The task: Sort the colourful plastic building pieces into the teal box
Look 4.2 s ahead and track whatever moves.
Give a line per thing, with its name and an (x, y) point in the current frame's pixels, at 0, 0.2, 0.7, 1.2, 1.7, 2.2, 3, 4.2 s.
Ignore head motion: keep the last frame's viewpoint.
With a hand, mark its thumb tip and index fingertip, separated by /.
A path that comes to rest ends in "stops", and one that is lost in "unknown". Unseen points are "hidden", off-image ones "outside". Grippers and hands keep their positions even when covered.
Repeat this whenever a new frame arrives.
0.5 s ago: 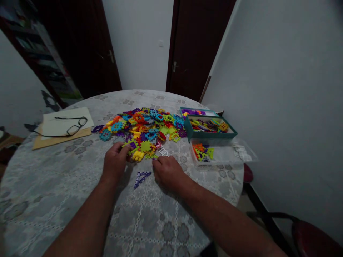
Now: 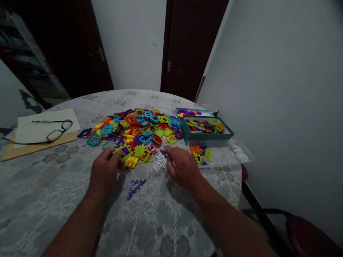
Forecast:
purple triangular piece: (135, 187) (135, 187) (135, 187) (129, 193) (139, 192) (216, 154) (213, 161) (213, 161)
small purple piece: (164, 153) (204, 140) hidden hidden hidden hidden hidden hidden
right hand: (170, 159)/(165, 152) (206, 143)/(203, 140) (200, 143)/(200, 148) (141, 196)/(132, 190) (149, 193)/(143, 183) (215, 154)/(217, 150) (144, 156)/(147, 152) (149, 152)/(145, 147)

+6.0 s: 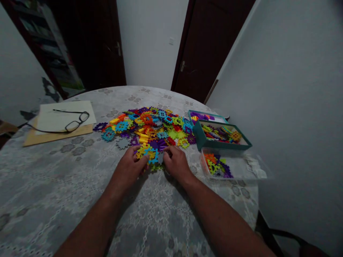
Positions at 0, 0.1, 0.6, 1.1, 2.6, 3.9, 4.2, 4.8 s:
stack of red, blue and green gears: (147, 153) (147, 152) (150, 157) (139, 151) (151, 158) (151, 152) (173, 144) (228, 135)
right hand: (166, 153)/(162, 151) (168, 150)/(164, 148) (157, 154)/(155, 149) (169, 147)/(165, 143) (155, 152)/(158, 156) (151, 156)/(154, 149) (172, 146)/(172, 142) (229, 137)/(230, 138)

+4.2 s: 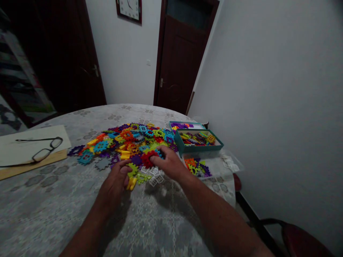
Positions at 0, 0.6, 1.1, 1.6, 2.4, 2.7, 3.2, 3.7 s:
stack of red, blue and green gears: (151, 156) (205, 140) (205, 143) (202, 145) stops
yellow peg piece: (131, 183) (131, 183) (131, 183) (131, 183) (131, 182) (137, 181) (137, 179) (148, 171)
lime green triangular piece: (143, 178) (143, 178) (143, 178) (143, 178) (144, 177) (139, 176) (130, 176) (119, 175)
left hand: (130, 167)/(130, 164) (123, 167)/(124, 167) (119, 167)/(119, 168) (115, 174)/(118, 172) (134, 182)/(129, 185) (137, 180)/(134, 180) (138, 176)/(135, 180) (126, 174)/(126, 169)
right hand: (151, 158)/(151, 154) (206, 141)/(206, 142) (210, 137)/(212, 137) (147, 181)/(144, 180) (141, 183)/(145, 174) (143, 175)/(145, 178) (139, 174)/(138, 171) (150, 169)/(151, 170)

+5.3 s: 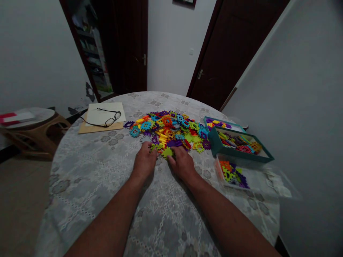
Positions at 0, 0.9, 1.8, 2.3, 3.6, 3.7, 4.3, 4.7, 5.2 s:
lime green triangular piece: (154, 148) (167, 161) (224, 157) (225, 166) (238, 175) stops
yellow gear: hidden hidden hidden hidden (184, 154) (183, 155) (177, 160) (181, 156) (178, 158)
left hand: (156, 149)/(155, 147) (169, 155)/(168, 151) (167, 156)/(166, 145) (164, 152)/(162, 147) (164, 153)/(164, 150) (163, 154)/(164, 149) (172, 159)/(172, 153) (167, 157)/(170, 150) (173, 158)/(174, 151)
right hand: (169, 157)/(170, 149) (171, 156)/(167, 154) (230, 159)/(227, 158) (229, 162)/(224, 162) (183, 154)/(182, 147) (184, 154)/(182, 147) (178, 159)/(175, 153) (182, 154)/(182, 151) unknown

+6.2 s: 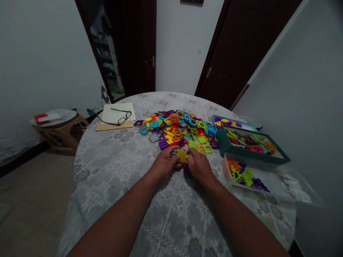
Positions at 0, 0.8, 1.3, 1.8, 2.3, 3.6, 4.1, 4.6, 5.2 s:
yellow gear: (182, 156) (176, 151) hidden hidden hidden hidden hidden hidden hidden
red-topped gear stack: hidden (183, 150) (178, 153) (170, 144) (171, 145) (171, 145) (174, 148) (177, 147) (179, 146)
purple peg piece: (188, 170) (188, 170) (188, 170) (188, 170) (192, 152) hidden hidden hidden hidden
left hand: (181, 157)/(181, 148) (179, 152)/(179, 143) (180, 153)/(179, 144) (169, 145)/(166, 139) (170, 145)/(168, 139) (171, 146)/(169, 140) (175, 153)/(176, 142) (179, 154)/(179, 142) (180, 153)/(178, 140)
right hand: (189, 155)/(186, 154) (186, 150)/(189, 150) (186, 150)/(186, 151) (190, 170)/(191, 168) (188, 155)/(189, 153) (213, 127)/(209, 126) (173, 155)/(178, 140) (180, 153)/(182, 140) (181, 151)/(181, 141)

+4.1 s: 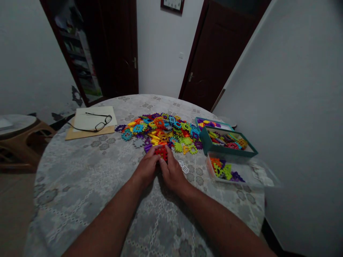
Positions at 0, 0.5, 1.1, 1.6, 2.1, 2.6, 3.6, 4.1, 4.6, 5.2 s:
red-topped gear stack: (161, 153) (164, 151) (165, 150) (165, 151) (167, 151) (207, 130) (237, 143) hidden hidden hidden
left hand: (162, 158)/(163, 146) (166, 158)/(166, 146) (167, 157)/(164, 145) (168, 156)/(167, 147) (169, 155)/(168, 147) (162, 149)/(159, 148) (159, 152)/(157, 150) (162, 155)/(160, 153) (163, 161)/(163, 154) (164, 165)/(165, 158)
right hand: (161, 160)/(164, 144) (167, 157)/(169, 144) (168, 155)/(168, 145) (168, 155)/(169, 147) (168, 155)/(169, 149) (209, 133)/(209, 131) (241, 144)/(242, 141) (175, 164)/(175, 159) (177, 163)/(176, 154) (170, 166)/(165, 160)

